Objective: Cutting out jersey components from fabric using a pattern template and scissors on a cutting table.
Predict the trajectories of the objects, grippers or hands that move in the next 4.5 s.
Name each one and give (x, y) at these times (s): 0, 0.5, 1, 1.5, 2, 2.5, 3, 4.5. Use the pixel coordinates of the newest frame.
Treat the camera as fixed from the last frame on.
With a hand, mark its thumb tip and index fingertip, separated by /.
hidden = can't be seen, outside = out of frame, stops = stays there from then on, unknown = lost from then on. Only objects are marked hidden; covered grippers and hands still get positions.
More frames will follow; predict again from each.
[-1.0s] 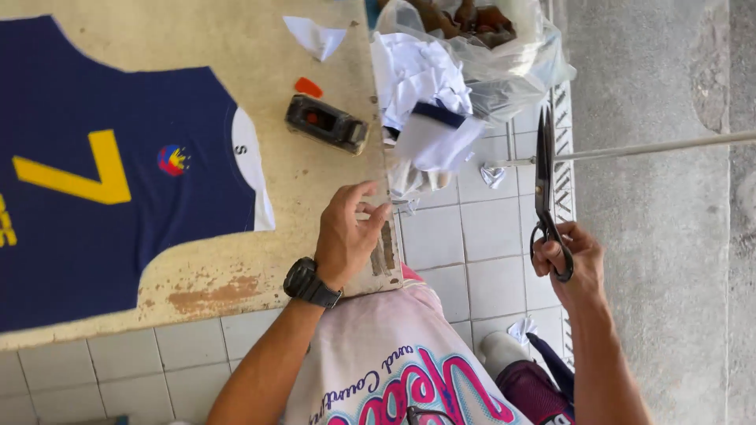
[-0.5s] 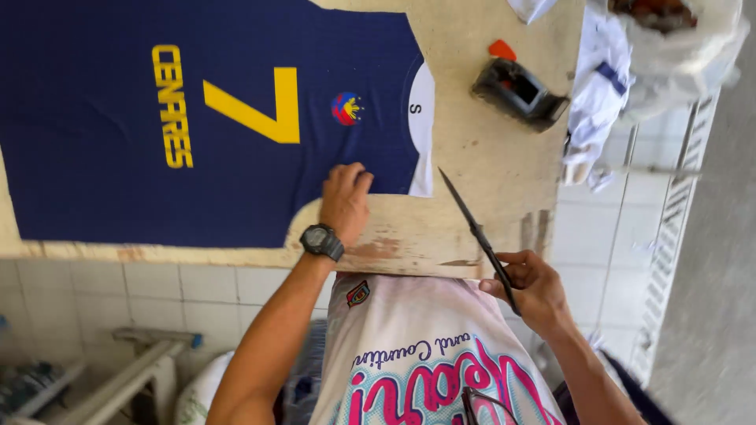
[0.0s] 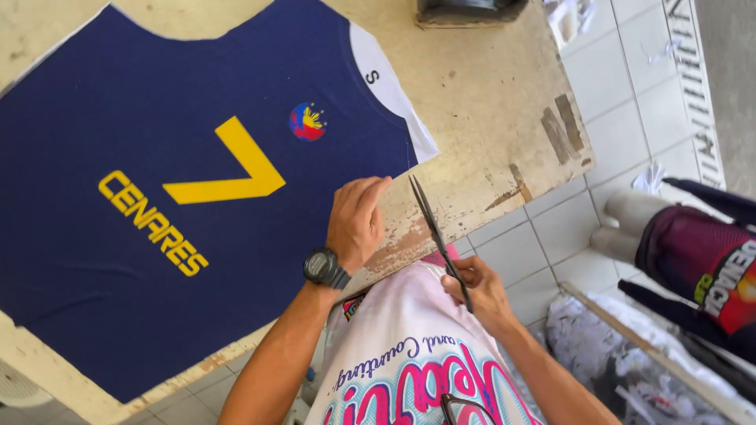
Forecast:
large black scissors: (442, 244) (412, 202) (414, 241) (412, 241) (412, 217) (432, 193) (450, 168) (426, 159)
left hand: (372, 201)/(393, 180) (454, 247)/(472, 246) (480, 225)/(497, 173) (486, 221)/(500, 163) (484, 201)/(495, 136) (496, 248)/(506, 204) (397, 196)/(397, 178) (376, 201)/(380, 182)
right hand: (443, 280)/(451, 267) (393, 257)/(408, 252) (393, 248)/(416, 247) (394, 245)/(410, 241) (392, 235)/(413, 238) (442, 260)/(454, 268) (466, 201)/(475, 189) (431, 192)/(447, 186)

